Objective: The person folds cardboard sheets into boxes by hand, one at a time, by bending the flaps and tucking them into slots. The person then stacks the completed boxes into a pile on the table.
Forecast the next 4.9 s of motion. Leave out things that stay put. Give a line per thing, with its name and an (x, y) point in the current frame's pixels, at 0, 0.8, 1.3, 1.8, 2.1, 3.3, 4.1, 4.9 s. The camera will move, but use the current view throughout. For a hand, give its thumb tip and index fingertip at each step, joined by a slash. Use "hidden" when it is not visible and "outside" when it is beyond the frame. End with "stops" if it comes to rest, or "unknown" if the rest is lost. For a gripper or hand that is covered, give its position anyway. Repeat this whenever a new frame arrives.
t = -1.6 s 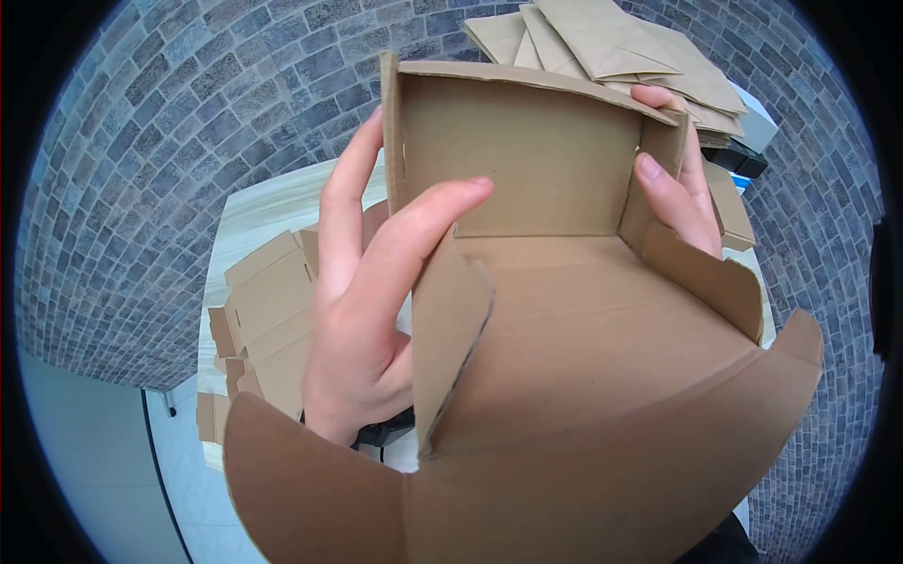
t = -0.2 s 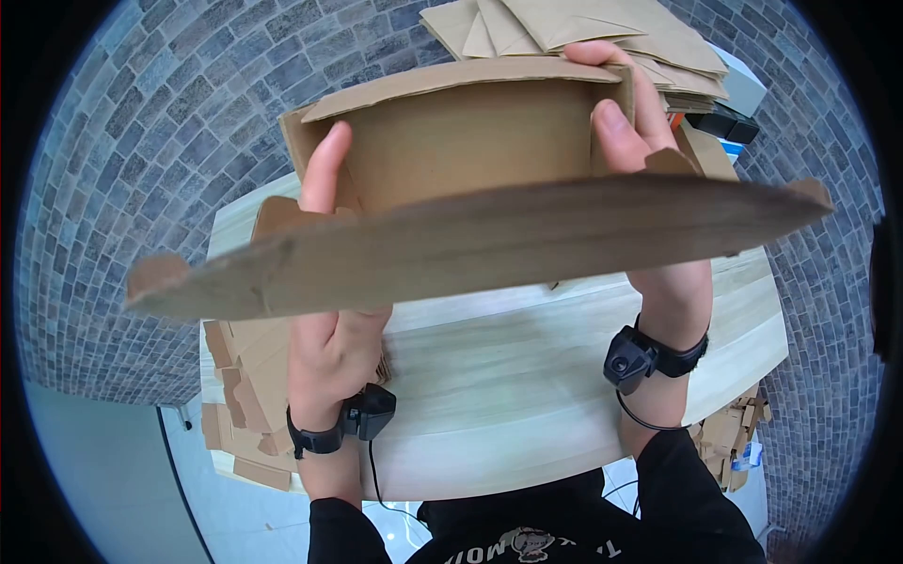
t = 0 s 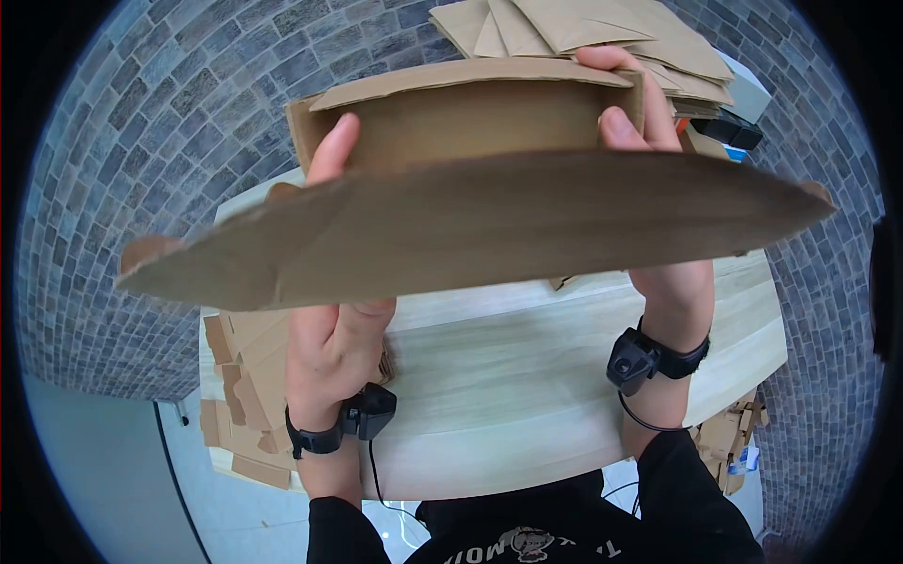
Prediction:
brown cardboard box: (473, 190) (455, 188) (460, 188) (474, 193) (503, 216) (421, 160) (415, 176) (372, 209)
left hand: (358, 272)/(386, 244) (351, 298)/(382, 280) (383, 300)/(385, 272) (434, 298)/(428, 261) (454, 311)/(447, 241) (235, 292)/(254, 192) (227, 222)/(198, 144) (204, 217)/(219, 163)
right hand: (611, 96)/(583, 52) (598, 114)/(570, 67) (585, 136)/(562, 72) (571, 10)/outside (601, 152)/(579, 62) (628, 192)/(624, 115) (623, 126)/(571, 48) (497, 193)/(525, 58)

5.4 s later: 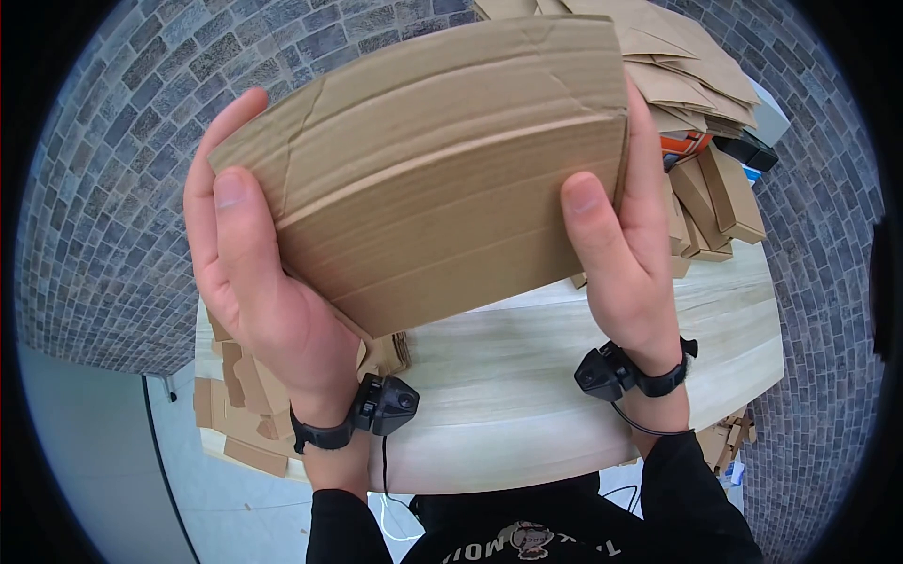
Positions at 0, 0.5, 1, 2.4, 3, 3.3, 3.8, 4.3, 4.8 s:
brown cardboard box: (440, 183) (465, 198) (498, 218) (519, 223) (524, 226) (529, 228) (527, 231) (523, 232) (540, 232)
left hand: (212, 176)/(250, 103) (240, 166)/(280, 98) (283, 181)/(298, 103) (321, 187)/(359, 136) (302, 189)/(339, 134) (303, 189)/(336, 140) (323, 194)/(362, 156) unknown
right hand: (585, 188)/(594, 63) (603, 165)/(635, 61) (697, 154)/(642, 81) (699, 155)/(638, 82) (703, 161)/(641, 88) (707, 160)/(643, 95) (707, 157)/(637, 103) (703, 156)/(640, 106) (690, 154)/(640, 115)

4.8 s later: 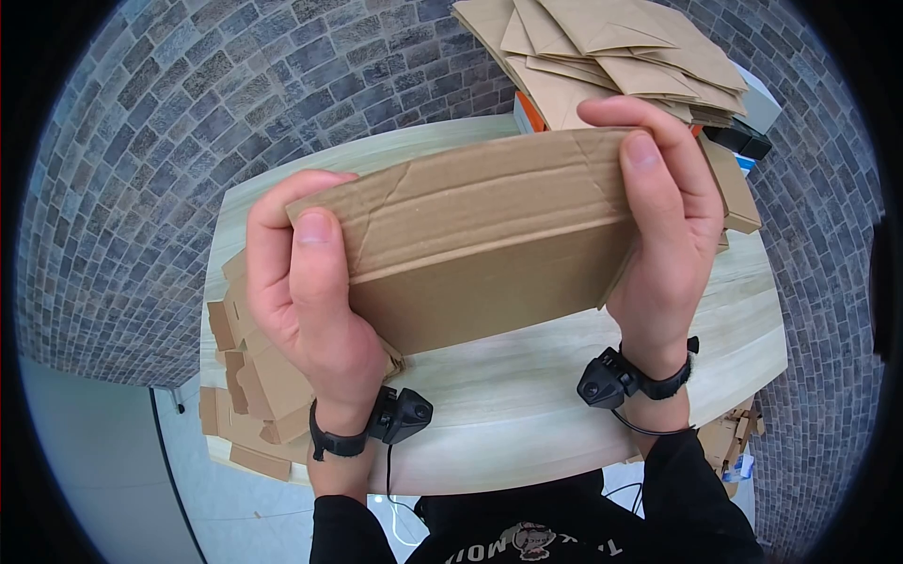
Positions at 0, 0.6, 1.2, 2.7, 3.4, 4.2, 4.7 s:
brown cardboard box: (480, 238) (489, 240) (494, 243) (495, 250) (497, 249) (505, 248) (517, 249)
left hand: (295, 220)/(323, 178) (318, 220)/(341, 184) (334, 224)/(348, 193) (325, 227)/(353, 207) (328, 223)/(355, 194) (338, 226)/(360, 198) (366, 225)/(382, 204)
right hand: (636, 145)/(585, 112) (632, 148)/(589, 118) (618, 154)/(577, 123) (639, 143)/(580, 137) (643, 144)/(582, 135) (636, 146)/(580, 142) (613, 153)/(575, 143)

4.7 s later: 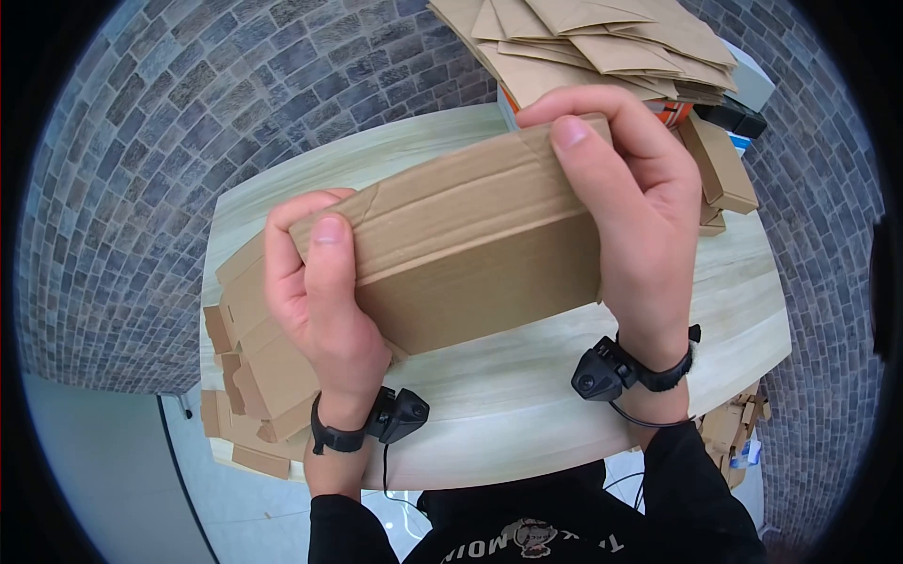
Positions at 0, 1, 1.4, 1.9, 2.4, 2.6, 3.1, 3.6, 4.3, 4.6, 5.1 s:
brown cardboard box: (473, 237) (452, 223) (398, 217) (389, 221) (415, 206) (416, 206) (417, 202) (435, 180) (433, 195) (430, 191) (423, 194)
left hand: (322, 223)/(341, 201) (267, 192)/(311, 185) (219, 200)/(276, 156) (190, 228)/(228, 110) (244, 189)/(282, 121) (240, 196)/(283, 126) (257, 189)/(275, 159) (344, 203)/(291, 111) (408, 239)/(268, 104) (377, 223)/(306, 113) (370, 233)/(296, 123)
right hand: (569, 125)/(531, 120) (583, 103)/(519, 114) (551, 121)/(479, 104) (571, 104)/(506, 100) (579, 82)/(519, 114) (574, 82)/(515, 121) (569, 93)/(524, 95) (596, 87)/(552, 99) (620, 79)/(561, 67) (628, 84)/(539, 102) (615, 88)/(554, 65)

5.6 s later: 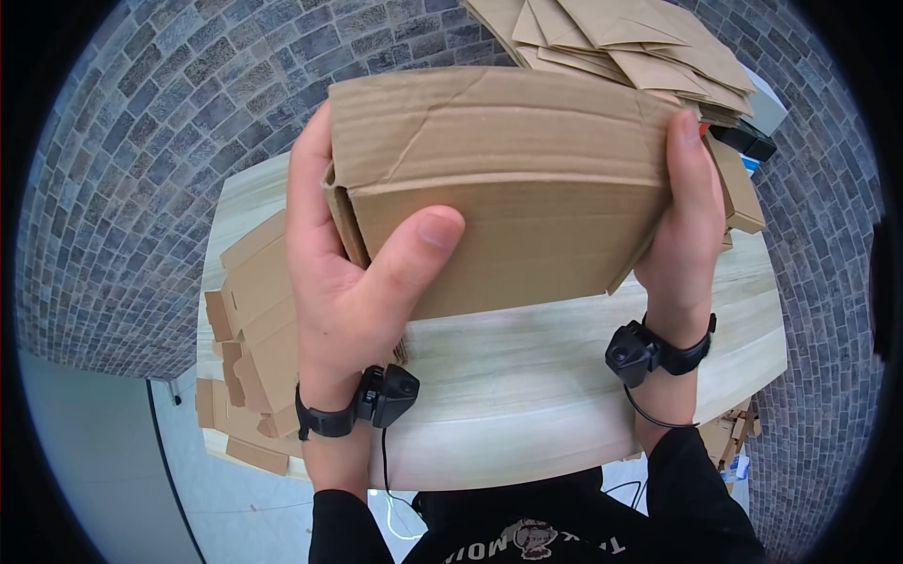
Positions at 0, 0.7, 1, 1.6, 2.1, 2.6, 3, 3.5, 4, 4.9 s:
brown cardboard box: (501, 190) (487, 187) (480, 192) (457, 198) (521, 166) (504, 172) (488, 193) (485, 195) (519, 203) (482, 218)
left hand: (454, 223)/(371, 92) (451, 217)/(353, 100) (452, 213)/(340, 109) (351, 191)/(318, 98) (395, 245)/(354, 103) (331, 228)/(343, 132) (305, 227)/(297, 127) (408, 230)/(331, 54) (425, 329)/(346, 95) (333, 204)/(329, 152)
right hand: (688, 109)/(603, 86) (638, 111)/(585, 95) (623, 124)/(573, 96) (545, 180)/(549, 96) (618, 144)/(617, 85) (617, 160)/(621, 85) (635, 170)/(616, 87) (590, 185)/(600, 93) (594, 253)/(646, 112) (551, 210)/(563, 122)

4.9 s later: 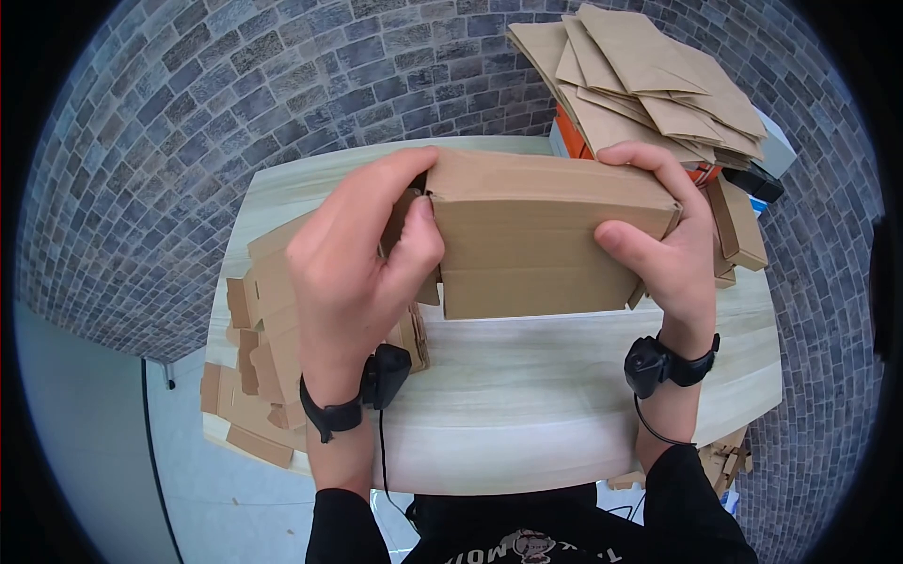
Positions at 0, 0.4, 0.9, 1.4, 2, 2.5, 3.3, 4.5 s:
brown cardboard box: (543, 233) (545, 246) (519, 252) (527, 257) (568, 227) (562, 220) (561, 221) (573, 212)
left hand: (415, 203)/(424, 158) (413, 193)/(416, 165) (391, 193)/(410, 149) (395, 222)/(405, 158) (506, 267)/(481, 158) (389, 166)/(415, 101) (445, 197)/(435, 135) (490, 201)/(459, 146)
right hand: (595, 232)/(608, 162) (590, 231)/(597, 168) (574, 248)/(584, 180) (596, 245)/(617, 148) (629, 223)/(684, 124) (610, 225)/(695, 129) (606, 225)/(669, 127) (632, 188)/(679, 117)

